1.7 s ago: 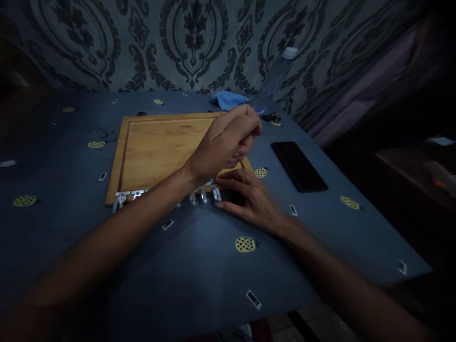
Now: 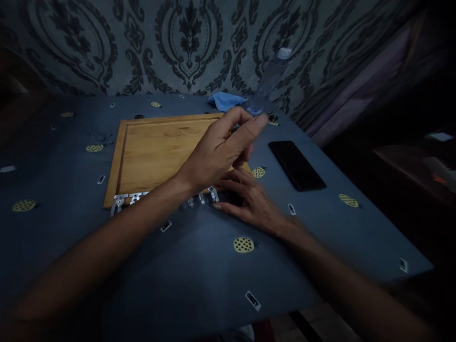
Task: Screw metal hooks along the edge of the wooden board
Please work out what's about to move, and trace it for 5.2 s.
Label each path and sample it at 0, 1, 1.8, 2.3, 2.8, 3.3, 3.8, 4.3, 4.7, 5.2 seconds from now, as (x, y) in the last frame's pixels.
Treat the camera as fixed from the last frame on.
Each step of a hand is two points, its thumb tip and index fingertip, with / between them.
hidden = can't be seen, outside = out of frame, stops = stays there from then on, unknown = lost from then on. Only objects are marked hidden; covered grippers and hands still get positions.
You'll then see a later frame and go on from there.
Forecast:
yellow and black screwdriver: hidden (221, 158) (210, 153) hidden hidden hidden hidden hidden hidden (208, 152)
left hand: (270, 111)/(254, 140) (263, 85)/(242, 143) (244, 77)/(221, 131) (260, 85)/(228, 142) (265, 89)/(232, 145) (267, 94)/(233, 145) (242, 90)/(231, 136) (253, 91)/(232, 143) (261, 112)/(240, 149) (225, 90)/(220, 125)

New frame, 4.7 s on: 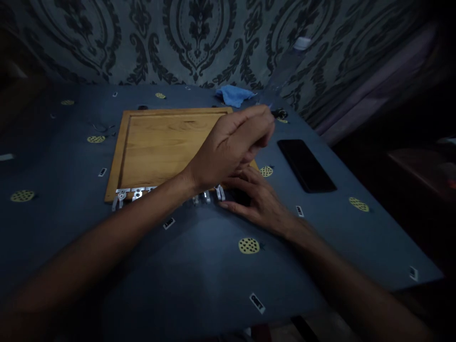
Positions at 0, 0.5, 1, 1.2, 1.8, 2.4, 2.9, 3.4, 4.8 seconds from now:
yellow and black screwdriver: hidden (219, 147) hidden hidden hidden hidden (182, 137) (208, 129) hidden
left hand: (286, 102)/(257, 144) (243, 76)/(236, 116) (265, 67)/(243, 126) (271, 72)/(246, 129) (281, 114)/(266, 144) (304, 47)/(266, 115) (202, 114)/(194, 117) (232, 68)/(220, 108) (253, 110)/(247, 136)
right hand: (218, 204)/(213, 183) (220, 204)/(214, 179) (220, 204)/(216, 181) (221, 205)/(215, 182) (223, 205)/(218, 180) (256, 175)/(247, 159) (252, 174)/(240, 168) (223, 173)/(209, 177) (220, 183)/(207, 183)

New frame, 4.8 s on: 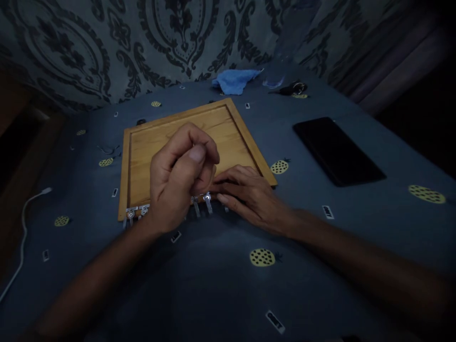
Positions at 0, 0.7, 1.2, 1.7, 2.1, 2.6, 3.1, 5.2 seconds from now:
yellow and black screwdriver: hidden (185, 168) (196, 176) (193, 173) (181, 171) (186, 181) hidden (182, 190)
left hand: (216, 135)/(217, 164) (207, 120)/(205, 152) (217, 134)/(219, 161) (211, 125)/(212, 156) (194, 115)/(199, 146) (210, 130)/(208, 154) (201, 123)/(207, 157) (230, 168)/(226, 210)

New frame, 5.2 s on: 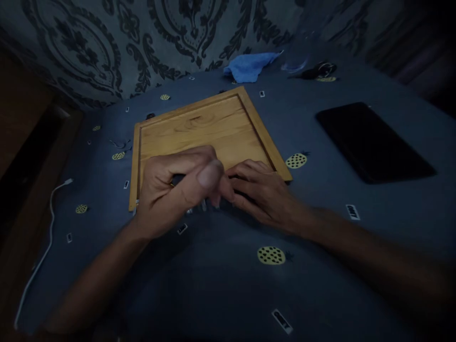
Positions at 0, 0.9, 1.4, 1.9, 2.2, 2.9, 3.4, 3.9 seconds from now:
yellow and black screwdriver: (182, 181) (185, 169) (186, 165) (173, 163) (165, 161) (168, 163) (181, 167) (182, 167)
left hand: (231, 157)/(229, 203) (200, 126)/(196, 173) (202, 173)/(202, 152) unknown

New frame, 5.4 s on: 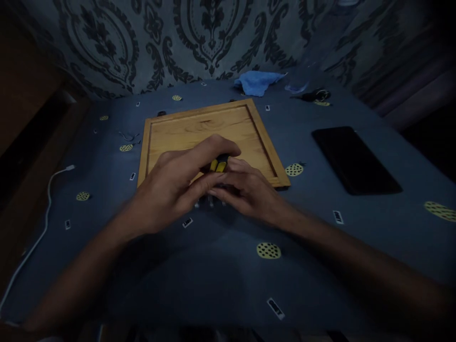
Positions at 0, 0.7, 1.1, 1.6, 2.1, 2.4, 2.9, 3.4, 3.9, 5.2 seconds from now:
yellow and black screwdriver: (218, 166) (206, 161) (193, 153) (204, 159) (207, 163) (205, 165) (205, 164) (190, 152) (204, 163) (203, 164)
left hand: (230, 175)/(243, 156) (229, 170)/(210, 159) (213, 154)/(199, 149) (223, 165)/(211, 154) (216, 175)/(224, 149) (219, 175)/(215, 161) (221, 173)/(207, 161) (206, 168)/(206, 148) (219, 174)/(210, 162) (216, 170)/(213, 165)
right hand: (209, 187)/(206, 186) (223, 177)/(210, 169) (222, 176)/(210, 170) (223, 175)/(211, 169) (222, 176)/(209, 171) (222, 177)/(210, 171) (222, 176)/(210, 171) (223, 175)/(210, 172) (229, 169)/(212, 158) (231, 164)/(217, 157)

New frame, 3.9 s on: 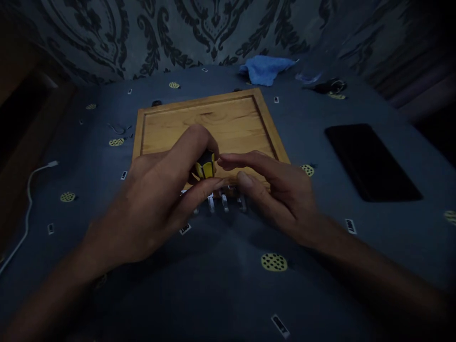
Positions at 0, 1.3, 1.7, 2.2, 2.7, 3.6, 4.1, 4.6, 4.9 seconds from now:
left hand: (224, 184)/(213, 167) (221, 179)/(217, 172) (225, 174)/(232, 165) (231, 181)/(214, 181) (231, 183)/(202, 175) (218, 178)/(202, 166) (222, 180)/(208, 169) (219, 184)/(209, 170) (220, 179)/(209, 161)

